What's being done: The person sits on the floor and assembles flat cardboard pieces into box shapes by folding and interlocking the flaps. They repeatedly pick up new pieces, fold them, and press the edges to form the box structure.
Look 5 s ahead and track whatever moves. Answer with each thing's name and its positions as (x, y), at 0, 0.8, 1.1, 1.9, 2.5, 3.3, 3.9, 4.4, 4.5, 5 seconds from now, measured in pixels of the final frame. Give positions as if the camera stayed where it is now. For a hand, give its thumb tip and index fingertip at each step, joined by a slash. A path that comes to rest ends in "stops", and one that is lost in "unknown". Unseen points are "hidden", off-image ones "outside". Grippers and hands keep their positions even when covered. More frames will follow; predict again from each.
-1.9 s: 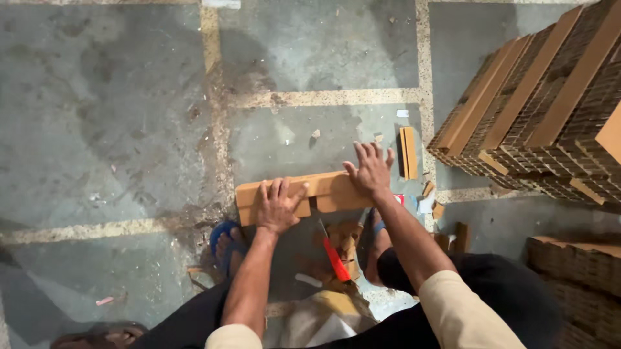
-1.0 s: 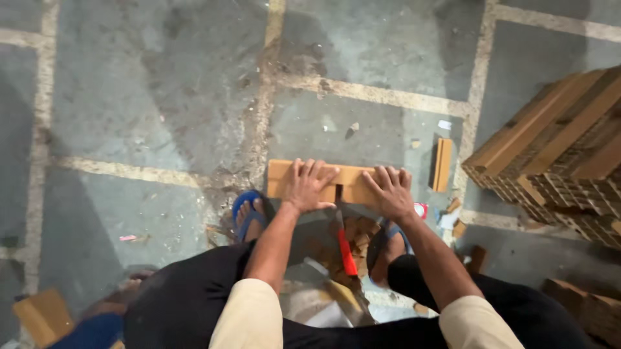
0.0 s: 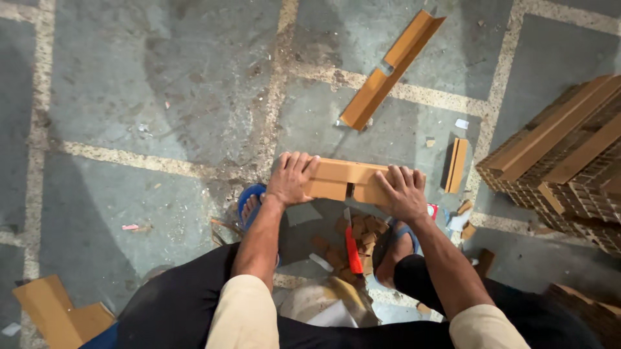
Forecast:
long cardboard block assembly: (348, 180) (347, 178) (345, 176) (349, 180) (343, 147) (332, 147) (323, 345) stops
notched folded cardboard strip: (391, 72) (391, 72) (391, 72) (391, 72) (387, 59) (389, 66) (346, 128) (325, 154) (311, 152) (303, 142)
left hand: (315, 200)/(314, 156) (285, 150)/(285, 159) (285, 148)/(285, 158) (284, 147)/(283, 156) (339, 156)/(326, 132) (333, 148)/(319, 125) (379, 173)/(381, 147) (371, 180)/(368, 165) (357, 174)/(354, 158) (349, 183)/(352, 153)
right hand: (376, 205)/(378, 173) (379, 203)/(379, 172) (376, 194)/(395, 158) (428, 167)/(415, 181) (366, 104)/(394, 91) (373, 86)/(374, 98) (372, 214)/(378, 184) (359, 236)/(375, 207) (359, 243)/(367, 211) (368, 225)/(367, 205)

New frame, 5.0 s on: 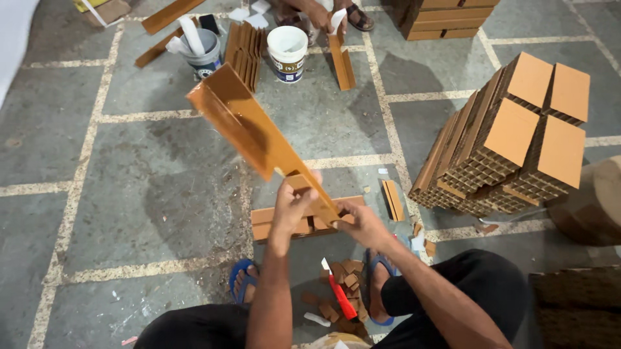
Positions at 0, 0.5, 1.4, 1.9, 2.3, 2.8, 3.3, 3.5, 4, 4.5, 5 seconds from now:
long cardboard block assembly: (308, 221) (308, 221) (308, 221) (308, 221) (308, 221) (308, 221) (309, 176) (311, 174) (317, 170) (314, 167) (309, 173)
notched folded cardboard strip: (274, 155) (281, 197) (323, 208) (321, 210) (369, 174) (325, 211) (318, 219) (320, 219) (320, 219) (323, 218) (316, 218)
left hand: (310, 185)/(307, 171) (242, 187)/(237, 156) (331, 193)/(329, 184) (319, 191)/(316, 176) (342, 226)/(340, 203) (299, 219)/(298, 214) (296, 238)/(297, 217) (297, 239)/(299, 211) (303, 240)/(306, 204) (315, 233)/(305, 204) (269, 225)/(253, 223)
right hand: (336, 225)/(330, 209) (351, 241)/(341, 221) (328, 213)/(327, 205) (328, 219)/(327, 213) (366, 182)/(359, 167) (349, 220)/(351, 191) (350, 232)/(345, 213) (349, 231)/(344, 212) (343, 234)/(338, 198) (340, 231)/(339, 198) (360, 214)/(370, 206)

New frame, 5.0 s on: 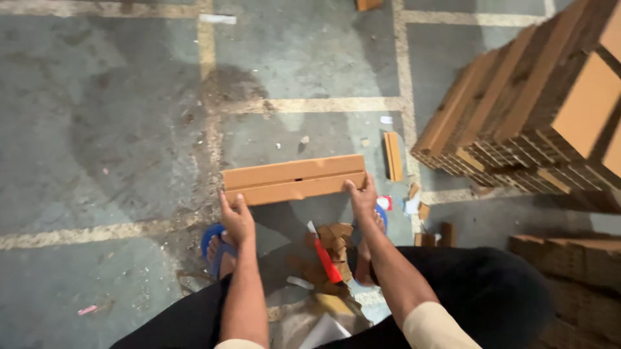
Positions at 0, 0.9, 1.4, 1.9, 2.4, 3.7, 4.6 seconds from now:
long cardboard block assembly: (295, 175) (294, 173) (300, 158) (271, 202) (272, 235) (263, 242) (257, 253)
notched folded cardboard strip: (297, 189) (297, 188) (296, 192) (296, 198) (301, 204) (299, 205) (295, 210)
left hand: (240, 195)/(220, 190) (265, 186)/(237, 168) (288, 212)/(287, 169) (290, 212)/(284, 171) (298, 223)/(287, 181) (288, 195)/(264, 175) (257, 196)/(240, 187)
right hand: (348, 181)/(361, 170) (333, 192)/(358, 162) (326, 204)/(324, 162) (323, 205)/(318, 165) (321, 212)/(314, 174) (315, 216)/(312, 175) (317, 218)/(313, 177)

